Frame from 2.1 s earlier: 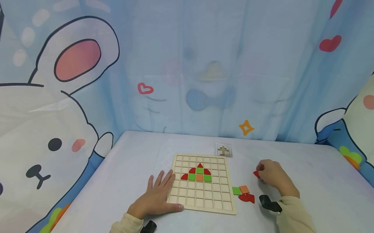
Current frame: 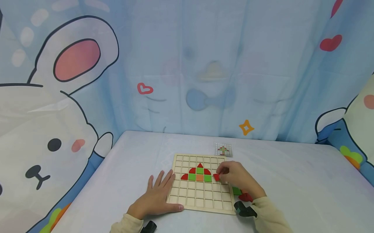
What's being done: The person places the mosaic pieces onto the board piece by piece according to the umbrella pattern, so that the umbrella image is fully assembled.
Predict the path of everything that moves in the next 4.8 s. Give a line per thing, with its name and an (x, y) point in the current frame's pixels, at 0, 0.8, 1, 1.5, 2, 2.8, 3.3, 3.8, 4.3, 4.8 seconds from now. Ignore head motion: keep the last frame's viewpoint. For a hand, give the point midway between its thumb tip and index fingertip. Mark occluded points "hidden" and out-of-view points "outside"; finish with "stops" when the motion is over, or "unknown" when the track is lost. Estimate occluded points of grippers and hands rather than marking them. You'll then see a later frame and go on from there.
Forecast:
green square tile: (237, 191) (237, 191) (237, 191) (237, 191) (237, 191) (236, 190) (235, 186) (233, 183) (230, 179) (222, 178)
right hand: (228, 175) (224, 176) (224, 176) (227, 175) (238, 178) (242, 189) (242, 185) (244, 180) (239, 174) (232, 174)

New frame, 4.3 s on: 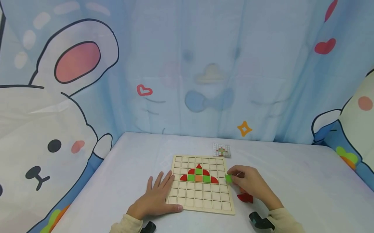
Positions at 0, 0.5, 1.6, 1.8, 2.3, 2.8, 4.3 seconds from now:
green square tile: (228, 179) (220, 178) (201, 187) stops
right hand: (238, 174) (230, 175) (212, 183) (211, 182) (209, 181) (209, 181) (237, 173)

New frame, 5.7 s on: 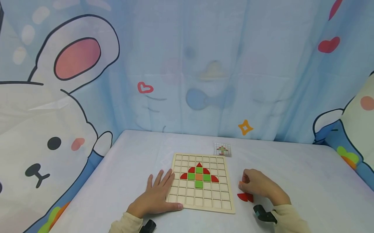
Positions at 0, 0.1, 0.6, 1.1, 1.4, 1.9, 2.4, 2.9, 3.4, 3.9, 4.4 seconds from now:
orange square tile: hidden hidden hidden hidden hidden (241, 187) (227, 176) (215, 178) (204, 185) (200, 191) (199, 192)
right hand: (249, 182) (249, 182) (247, 181) (246, 182) (245, 181) (247, 179) (236, 172) (224, 175) (214, 181) (210, 187) (209, 189)

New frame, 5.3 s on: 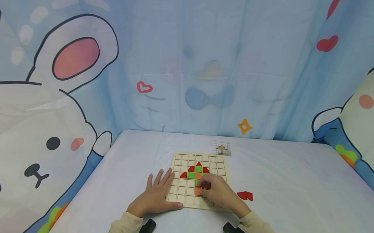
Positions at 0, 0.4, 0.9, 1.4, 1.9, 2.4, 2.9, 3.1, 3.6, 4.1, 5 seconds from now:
red quarter-circle tile: (249, 196) (249, 196) (249, 196) (249, 196) (249, 196) (250, 196) (254, 191) (250, 189) (232, 187) (212, 189) (200, 195)
right hand: (208, 188) (210, 187) (216, 182) (235, 181) (255, 190) (257, 195) (257, 191) (255, 187) (240, 182) (222, 186) (210, 191)

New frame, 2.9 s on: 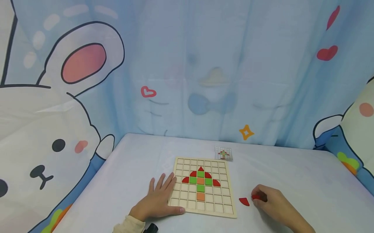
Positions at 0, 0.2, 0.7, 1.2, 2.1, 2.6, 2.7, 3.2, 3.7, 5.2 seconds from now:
red quarter-circle tile: (256, 197) (252, 194) (234, 191) (214, 193) (202, 199) (201, 203) stops
right hand: (259, 196) (257, 192) (242, 187) (224, 191) (212, 196) (211, 198) (211, 198) (210, 199) (209, 201) (250, 197)

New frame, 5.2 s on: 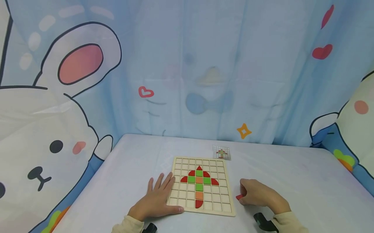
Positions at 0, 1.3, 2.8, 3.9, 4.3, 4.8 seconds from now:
red quarter-circle tile: (240, 197) (235, 185) (226, 178) (191, 189) (190, 197) (191, 200)
right hand: (248, 195) (243, 183) (234, 175) (202, 185) (200, 194) (200, 196)

